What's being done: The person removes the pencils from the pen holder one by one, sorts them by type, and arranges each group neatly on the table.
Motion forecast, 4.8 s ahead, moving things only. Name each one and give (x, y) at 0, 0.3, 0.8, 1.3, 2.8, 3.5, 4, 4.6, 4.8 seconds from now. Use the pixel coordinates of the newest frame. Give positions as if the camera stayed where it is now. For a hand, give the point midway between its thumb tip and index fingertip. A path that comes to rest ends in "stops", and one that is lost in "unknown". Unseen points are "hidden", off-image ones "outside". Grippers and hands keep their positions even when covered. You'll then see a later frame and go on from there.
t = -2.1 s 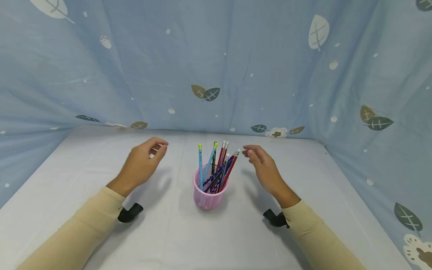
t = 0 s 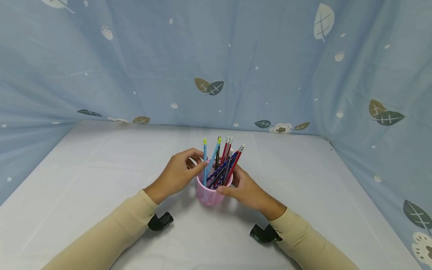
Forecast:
light blue pencil with yellow-green eraser: (205, 162) (205, 162) (205, 163) (204, 160) (200, 154) (195, 151) (191, 149) (185, 143) (184, 143)
left hand: (205, 162) (205, 162) (205, 162) (203, 159) (200, 149) (193, 141) (189, 138) (180, 130) (181, 131)

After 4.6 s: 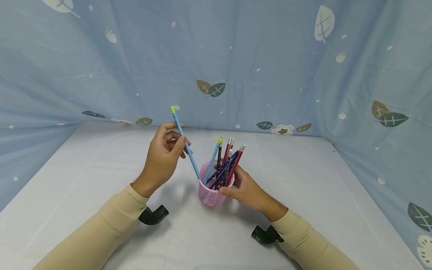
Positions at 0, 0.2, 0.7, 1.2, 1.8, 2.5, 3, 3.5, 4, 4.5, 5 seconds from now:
light blue pencil with yellow-green eraser: (186, 144) (185, 143) (186, 149) (185, 155) (184, 161) (180, 172) (181, 174) (178, 174) (174, 175) stops
left hand: (182, 131) (182, 132) (185, 136) (185, 144) (184, 150) (182, 159) (182, 165) (179, 166) (177, 168) stops

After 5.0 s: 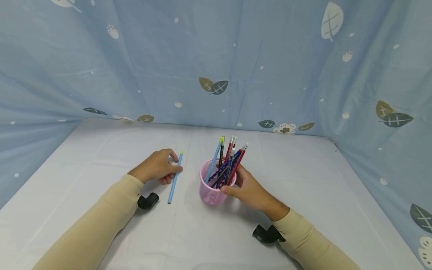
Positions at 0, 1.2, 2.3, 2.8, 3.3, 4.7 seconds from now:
light blue pencil with yellow-green eraser: (214, 160) (214, 160) (214, 160) (212, 160) (212, 161) (204, 154)
left hand: (176, 166) (209, 154) (213, 162) (212, 164) (212, 165) (204, 153)

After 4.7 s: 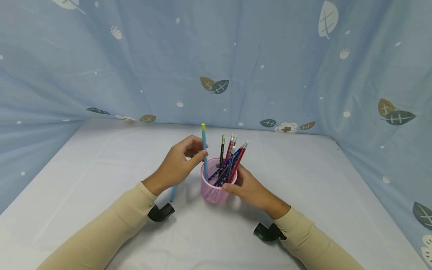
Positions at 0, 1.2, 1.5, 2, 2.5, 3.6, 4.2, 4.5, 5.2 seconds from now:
light blue pencil with yellow-green eraser: (205, 152) (183, 141) (181, 145) (179, 157) (175, 166) (175, 172) stops
left hand: (205, 151) (180, 128) (180, 132) (179, 146) (176, 156) (176, 164) stops

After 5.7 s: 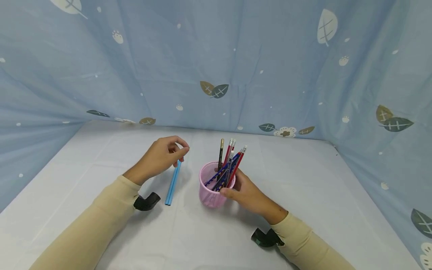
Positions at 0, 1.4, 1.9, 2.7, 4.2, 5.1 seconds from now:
dark blue dotted pencil: (221, 171) (221, 171) (221, 171) (221, 171) (218, 151) (194, 137)
left hand: (187, 151) (230, 160) (229, 163) (227, 165) (219, 140) (190, 117)

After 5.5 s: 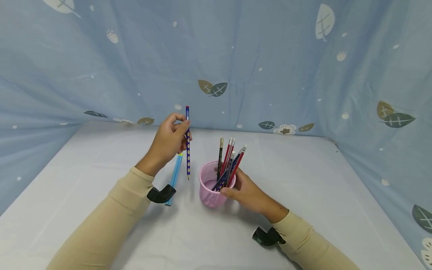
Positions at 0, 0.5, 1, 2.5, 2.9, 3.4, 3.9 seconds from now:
dark blue dotted pencil: (188, 143) (178, 154) (169, 165) (170, 176) (170, 177) (170, 179) (169, 186)
left hand: (187, 122) (180, 136) (172, 146) (171, 162) (171, 161) (173, 160) (195, 151)

